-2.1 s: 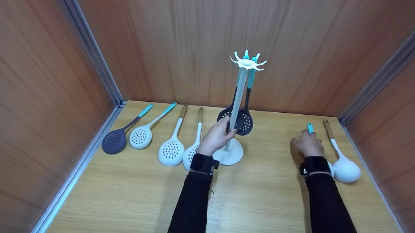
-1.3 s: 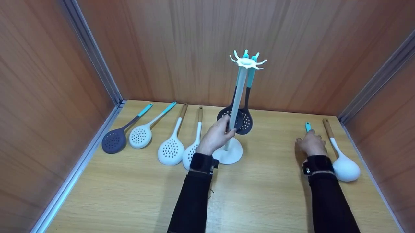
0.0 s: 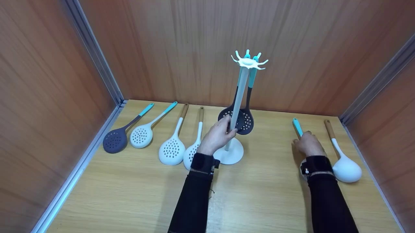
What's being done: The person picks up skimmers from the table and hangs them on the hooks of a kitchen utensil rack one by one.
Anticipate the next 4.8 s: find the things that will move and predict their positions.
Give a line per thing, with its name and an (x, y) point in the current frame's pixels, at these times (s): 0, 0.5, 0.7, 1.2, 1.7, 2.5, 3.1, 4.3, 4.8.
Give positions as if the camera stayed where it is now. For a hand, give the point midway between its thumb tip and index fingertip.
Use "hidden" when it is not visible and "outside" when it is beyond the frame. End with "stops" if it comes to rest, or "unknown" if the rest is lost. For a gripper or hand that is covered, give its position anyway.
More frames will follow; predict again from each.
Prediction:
white skimmer with turquoise handle: (302, 134) (300, 133) (300, 132) (299, 130) (298, 129) (296, 123) (295, 118) (297, 107) (297, 103)
right hand: (300, 138) (298, 136) (296, 136) (296, 133) (297, 129) (294, 123) (293, 118) (294, 106) (294, 102)

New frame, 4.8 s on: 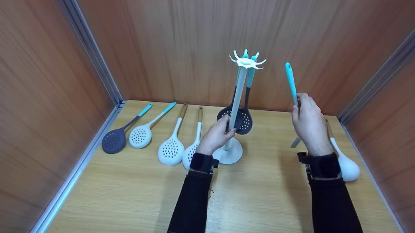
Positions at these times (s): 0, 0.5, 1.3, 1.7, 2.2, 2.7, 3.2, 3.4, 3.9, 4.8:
white skimmer with turquoise handle: (296, 103) (294, 99) (288, 96) (285, 95) (283, 95) (279, 95) (275, 95) (274, 97) (270, 97) (264, 98)
right hand: (292, 101) (291, 98) (284, 96) (282, 96) (279, 95) (276, 96) (272, 97) (271, 97) (267, 98) (261, 102)

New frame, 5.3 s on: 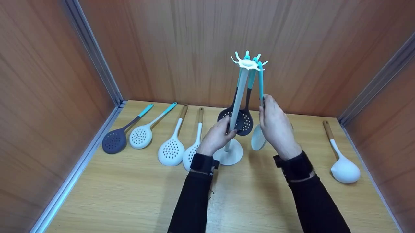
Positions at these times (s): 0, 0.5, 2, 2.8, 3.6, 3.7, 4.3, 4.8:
right hand: (259, 103) (256, 103) (263, 104) (283, 109) (293, 118) (294, 119) (300, 124) (308, 130)

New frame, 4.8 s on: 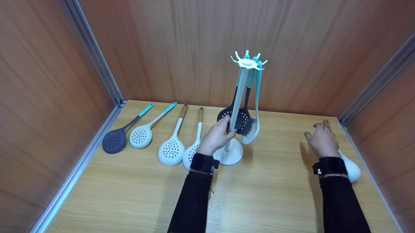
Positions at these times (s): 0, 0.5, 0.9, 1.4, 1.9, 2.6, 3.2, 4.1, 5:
white ladle with wooden handle: (340, 152) (340, 152) (340, 152) (335, 143) (334, 142) (327, 141) (322, 142) (319, 140) (315, 136)
right hand: (308, 129) (314, 132) (319, 135) (324, 142) (324, 146) (321, 144) (317, 144) (313, 141) (310, 135)

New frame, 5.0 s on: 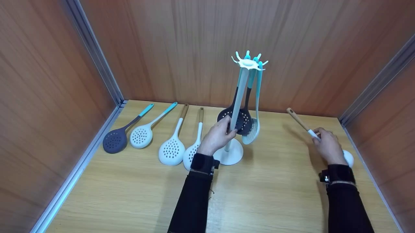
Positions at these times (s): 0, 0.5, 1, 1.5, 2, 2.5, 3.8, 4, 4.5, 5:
white ladle with wooden handle: (316, 137) (313, 131) (312, 127) (310, 124) (310, 121) (309, 118) (306, 112) (305, 111) (301, 109) (298, 108)
right hand: (310, 135) (309, 130) (308, 126) (306, 122) (306, 120) (305, 116) (302, 110) (301, 110) (297, 109) (294, 108)

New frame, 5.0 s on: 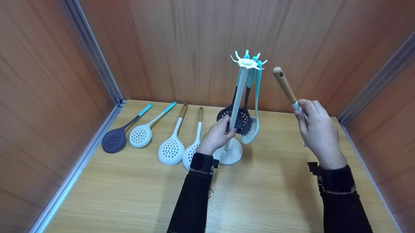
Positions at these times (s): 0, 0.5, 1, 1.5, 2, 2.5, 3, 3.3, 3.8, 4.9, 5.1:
white ladle with wooden handle: (297, 107) (292, 107) (285, 105) (282, 105) (276, 106) (273, 107) (270, 108) (268, 109) (265, 111) (257, 112) (255, 113)
right hand: (293, 107) (288, 107) (283, 106) (279, 106) (274, 107) (270, 108) (267, 109) (265, 110) (262, 111) (254, 114) (252, 115)

